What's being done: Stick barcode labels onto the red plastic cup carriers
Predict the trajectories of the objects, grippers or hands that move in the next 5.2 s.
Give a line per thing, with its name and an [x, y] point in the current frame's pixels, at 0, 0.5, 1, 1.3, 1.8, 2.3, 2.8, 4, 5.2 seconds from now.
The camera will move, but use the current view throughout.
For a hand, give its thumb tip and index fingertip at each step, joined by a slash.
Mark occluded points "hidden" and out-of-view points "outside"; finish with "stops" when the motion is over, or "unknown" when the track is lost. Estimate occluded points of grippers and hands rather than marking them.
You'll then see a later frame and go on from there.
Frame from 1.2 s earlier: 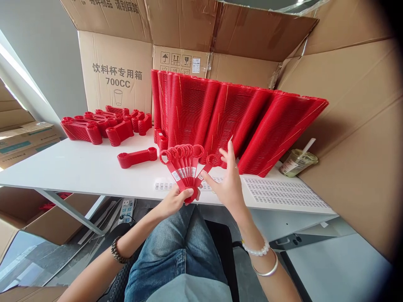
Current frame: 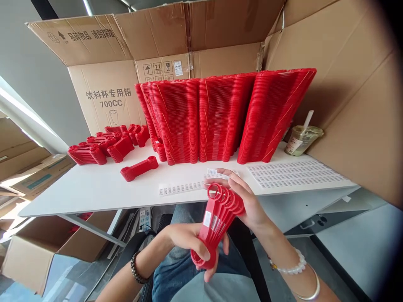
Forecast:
bunch of red plastic cup carriers: [214, 225] [222, 232] [225, 215] [160, 180] [102, 182] stops
bunch of red plastic cup carriers: [139, 169] [139, 169] [139, 169] [139, 169] [139, 169] [139, 169] [141, 167] [213, 199] [214, 202]
white barcode label: [212, 172] [212, 178] [219, 179] [243, 160] [234, 164] [231, 166] [234, 166] hidden [216, 201]
left hand: [213, 268]/[226, 256] [213, 268]/[229, 255] [217, 228]/[214, 216] [160, 186]/[155, 186] [114, 178]/[105, 182] unknown
right hand: [227, 177]/[218, 173] [219, 184]/[216, 181] [218, 195]/[219, 178] [236, 178]/[243, 161] [229, 182]/[236, 164] [231, 183]/[232, 167] [233, 184]/[235, 167] [236, 180]/[235, 175] [218, 192]/[220, 199]

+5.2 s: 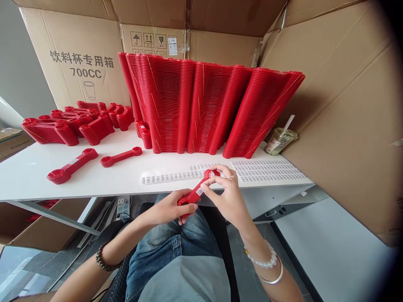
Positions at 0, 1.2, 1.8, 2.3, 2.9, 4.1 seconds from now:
bunch of red plastic cup carriers: [198, 192] [163, 158] [147, 157] stops
white barcode label: [200, 191] [165, 155] [150, 155] [151, 154] stops
left hand: [200, 206]/[197, 204] [173, 163]/[171, 164] [159, 161]/[157, 163] [160, 162]/[159, 163] stops
right hand: [203, 183]/[204, 189] [203, 160]/[198, 159] [202, 178]/[201, 182] [214, 181]/[208, 185] [179, 149]/[176, 152] [179, 165]/[179, 167]

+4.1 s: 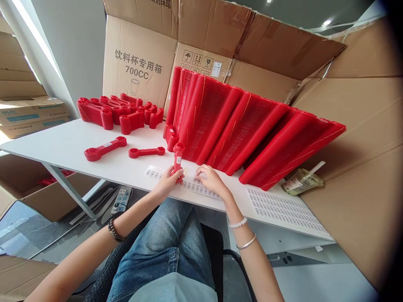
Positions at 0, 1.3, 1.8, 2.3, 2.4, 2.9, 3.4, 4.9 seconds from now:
bunch of red plastic cup carriers: [178, 162] [179, 163] [180, 163] [211, 187] [213, 188] [213, 199] [204, 206] [203, 206]
white barcode label: [179, 160] [180, 160] [180, 161] hidden hidden hidden [195, 192] [195, 193]
left hand: [185, 168]/[182, 169] [187, 170]/[183, 170] [187, 170]/[184, 170] [198, 201]/[202, 192] [198, 202]/[203, 193] [195, 207]/[197, 201] [207, 215]/[206, 219] [209, 214]/[208, 218]
right hand: [197, 175]/[197, 177] [204, 177]/[199, 162] [206, 177]/[201, 160] [229, 181]/[248, 165] [230, 183]/[250, 167] [228, 199]/[264, 182] [229, 207]/[248, 181] [221, 201]/[230, 183]

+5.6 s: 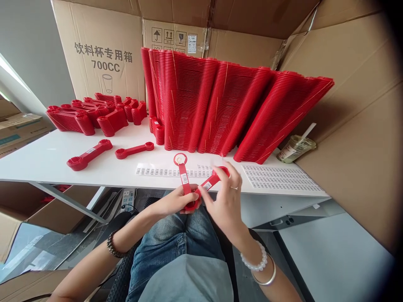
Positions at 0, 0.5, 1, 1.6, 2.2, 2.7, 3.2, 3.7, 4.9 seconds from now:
bunch of red plastic cup carriers: [196, 187] [198, 188] [203, 193] [208, 198] [199, 189] [197, 189] [197, 189] [196, 185] [197, 190]
white barcode label: [184, 179] [186, 180] [190, 188] [196, 197] [188, 184] [187, 184] [187, 184] [184, 182] [188, 185]
left hand: [203, 195]/[201, 199] [202, 197]/[199, 201] [203, 205]/[201, 206] [204, 217]/[203, 217] [207, 201]/[207, 204] [203, 201]/[205, 203] [203, 201]/[202, 205] [204, 197]/[202, 202] [204, 204]/[208, 207]
right hand: [207, 181]/[216, 163] [230, 172]/[247, 154] [231, 175]/[258, 153] [228, 187]/[261, 151] [214, 188]/[226, 161] [211, 186]/[222, 162] [211, 186]/[220, 163] [205, 182]/[230, 155] [218, 184]/[218, 189]

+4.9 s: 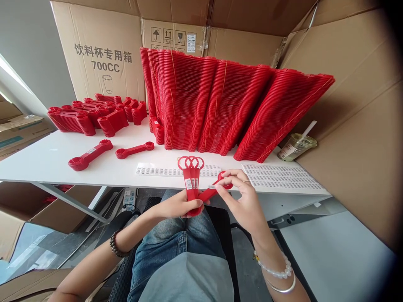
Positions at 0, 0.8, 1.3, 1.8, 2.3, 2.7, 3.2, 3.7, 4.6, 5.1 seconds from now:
bunch of red plastic cup carriers: [197, 189] [197, 188] [196, 188] [195, 186] [160, 159] [162, 159] [164, 158] [165, 158] [173, 162] [203, 178]
white barcode label: [188, 184] [188, 182] [187, 182] [185, 181] [152, 163] [155, 161] [157, 160] [157, 160] [167, 166] [174, 171]
left hand: [204, 203]/[208, 206] [205, 200]/[208, 203] [204, 199]/[203, 205] [203, 198]/[200, 205] [172, 162]/[175, 161] [173, 161]/[175, 161] [175, 161]/[177, 162] [176, 162]/[178, 162] [182, 171]/[182, 172] [194, 190]/[193, 192]
right hand: [218, 182]/[218, 188] [212, 185]/[213, 192] [210, 183]/[212, 188] [203, 179]/[216, 161] [208, 162]/[205, 160] [201, 165]/[200, 167] [206, 164]/[202, 151] [207, 164]/[205, 145] [220, 167]/[236, 149] [224, 169]/[243, 148]

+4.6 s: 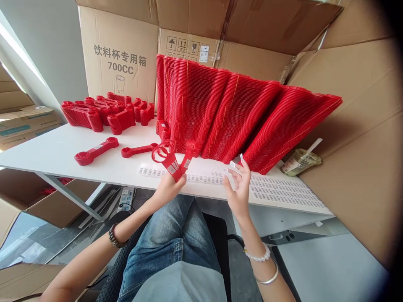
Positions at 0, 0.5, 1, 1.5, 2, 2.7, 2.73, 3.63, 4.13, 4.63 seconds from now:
bunch of red plastic cup carriers: [178, 165] [206, 185] [214, 207] [204, 194] [202, 195] [202, 195] [202, 195] [199, 189] [202, 190] [210, 197]
white barcode label: [171, 169] [178, 175] [185, 182] [193, 190] [193, 190] [193, 189] [193, 189] [190, 186] [192, 189] [198, 202]
left hand: [185, 175]/[186, 177] [197, 196]/[196, 198] [199, 205]/[204, 200] [209, 210]/[211, 214] [211, 209]/[210, 212] [209, 208]/[211, 212] [209, 208]/[211, 212] [206, 204]/[205, 211] [205, 207]/[207, 209] [206, 217]/[210, 215]
right hand: [224, 175]/[241, 159] [229, 178]/[250, 159] [235, 190]/[276, 176] [228, 199]/[246, 171] [218, 192]/[229, 170] [218, 192]/[227, 172] [218, 192]/[227, 173] [209, 188]/[224, 169] [235, 180]/[254, 166] [239, 187]/[256, 175]

